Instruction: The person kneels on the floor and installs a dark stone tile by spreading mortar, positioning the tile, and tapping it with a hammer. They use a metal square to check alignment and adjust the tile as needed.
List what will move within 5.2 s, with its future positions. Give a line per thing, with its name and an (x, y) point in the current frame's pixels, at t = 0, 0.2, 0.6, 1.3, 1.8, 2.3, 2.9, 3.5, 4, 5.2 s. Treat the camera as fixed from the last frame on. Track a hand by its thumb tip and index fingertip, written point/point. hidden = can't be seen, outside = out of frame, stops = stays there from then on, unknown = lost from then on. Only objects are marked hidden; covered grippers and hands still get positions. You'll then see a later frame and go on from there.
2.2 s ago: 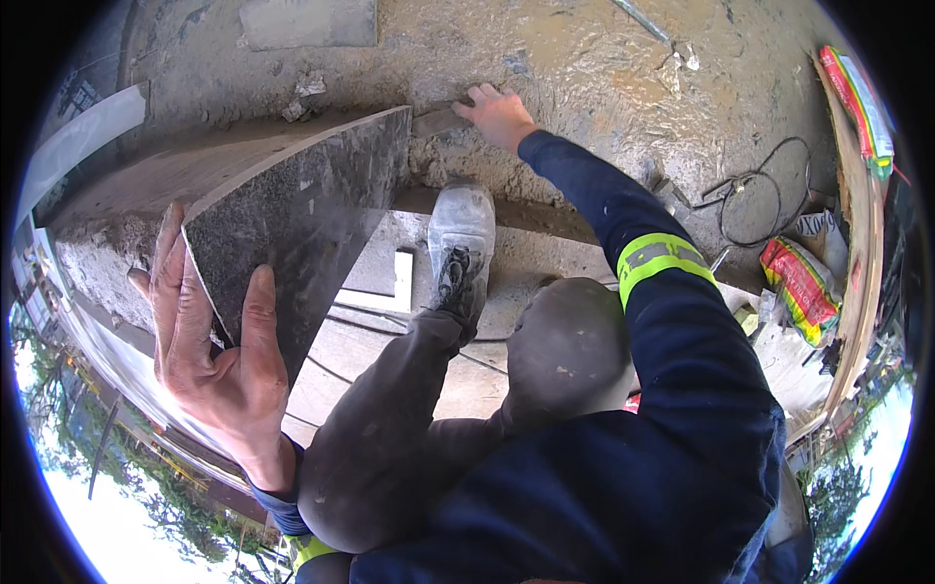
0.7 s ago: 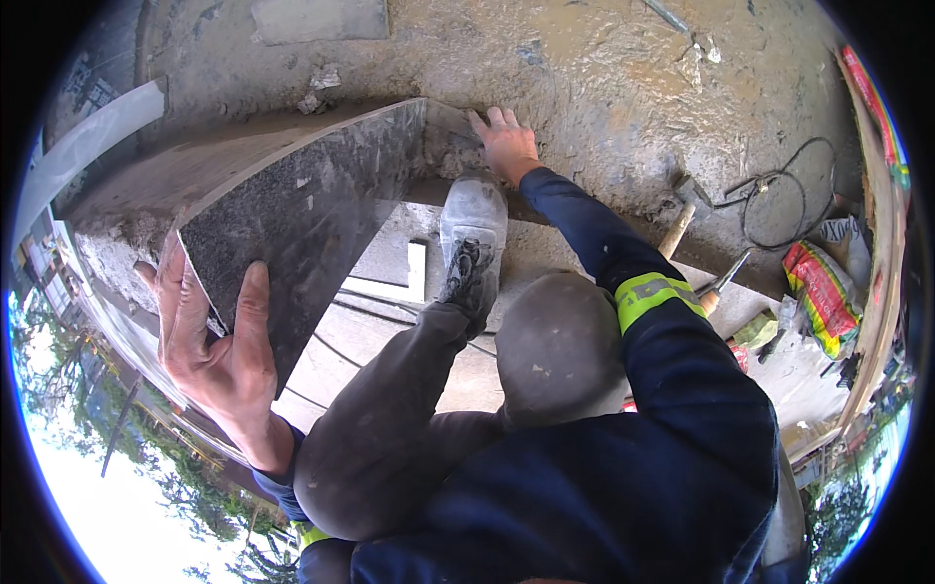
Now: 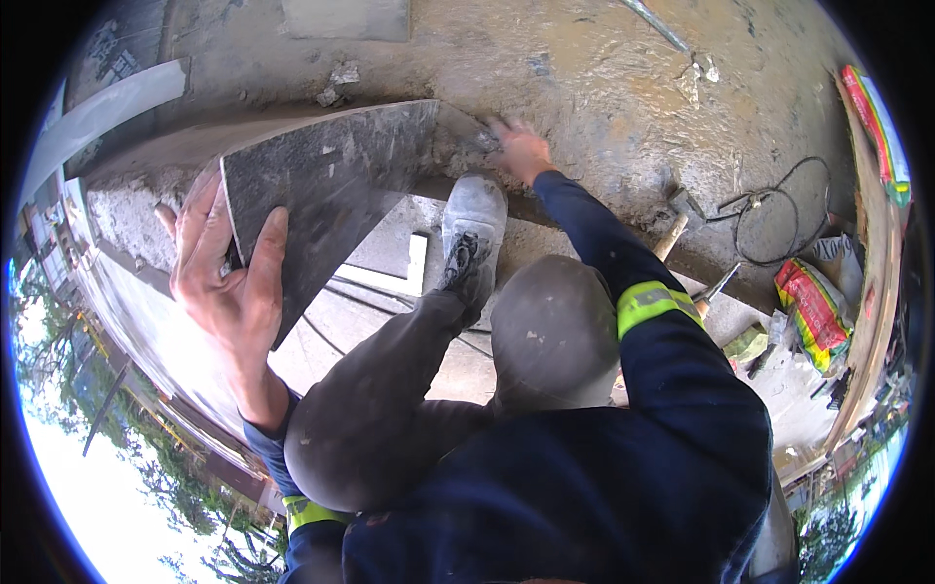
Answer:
narrow grey tile strip: (465, 127) (479, 139) (479, 139) (456, 124) (456, 140) (460, 137) (523, 125) (493, 118) (460, 125) (478, 135)
wooden-handled club hammer: (678, 225) (678, 225) (678, 225) (678, 225) (678, 225) (678, 225) (678, 225) (678, 225) (678, 225) (647, 207)
right hand: (498, 151)/(494, 118) (609, 187)/(634, 170) (564, 166)/(568, 156) (484, 154)/(485, 128) (493, 164)/(483, 139) (502, 165)/(489, 139) (496, 162)/(507, 164) (521, 143)/(508, 112) (486, 148)/(473, 123) (637, 223)/(648, 219)

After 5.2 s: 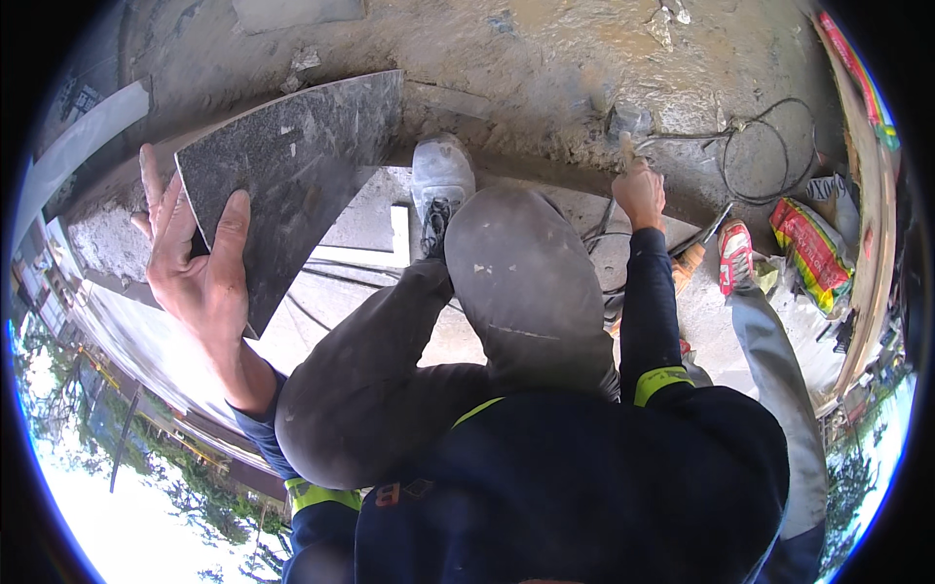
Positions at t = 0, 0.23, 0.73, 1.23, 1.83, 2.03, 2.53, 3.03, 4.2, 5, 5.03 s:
large dark stone tile: (292, 172) (293, 168) (285, 169) (285, 169) (286, 168) (285, 165) (286, 176) (297, 176) (281, 206) (294, 234) (293, 242)
wooden-handled club hammer: (631, 153) (587, 155) (522, 152) (539, 139) (506, 146) (512, 144) (514, 143) (597, 154) (371, 304) (374, 330) (379, 330)
left hand: (239, 196)/(205, 157) (238, 193)/(203, 154) (244, 196)/(197, 157) (246, 195)/(197, 159) (245, 193)/(195, 157) (247, 193)/(198, 153) (245, 187)/(213, 143) (280, 172)/(244, 86) (268, 177)/(214, 88) (284, 198)/(188, 135) (283, 201)/(179, 142)
right hand: (623, 172)/(634, 167) (576, 151)/(575, 158) (516, 147)/(517, 153) (536, 127)/(535, 132) (507, 133)/(509, 136) (515, 132)/(516, 135) (517, 125)/(518, 133) (595, 120)/(599, 129) (465, 168)/(465, 180) (416, 169)/(415, 174) (421, 168)/(419, 173)

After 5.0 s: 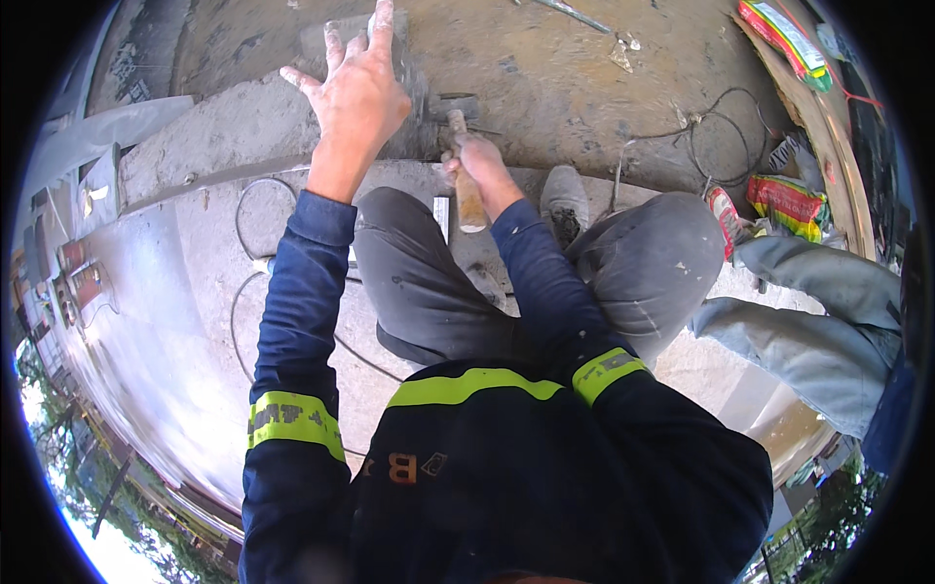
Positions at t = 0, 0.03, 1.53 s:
large dark stone tile: (402, 91) (402, 92) (368, 100)
left hand: (401, 68)/outside (402, 66)/outside (411, 151)/(411, 129)

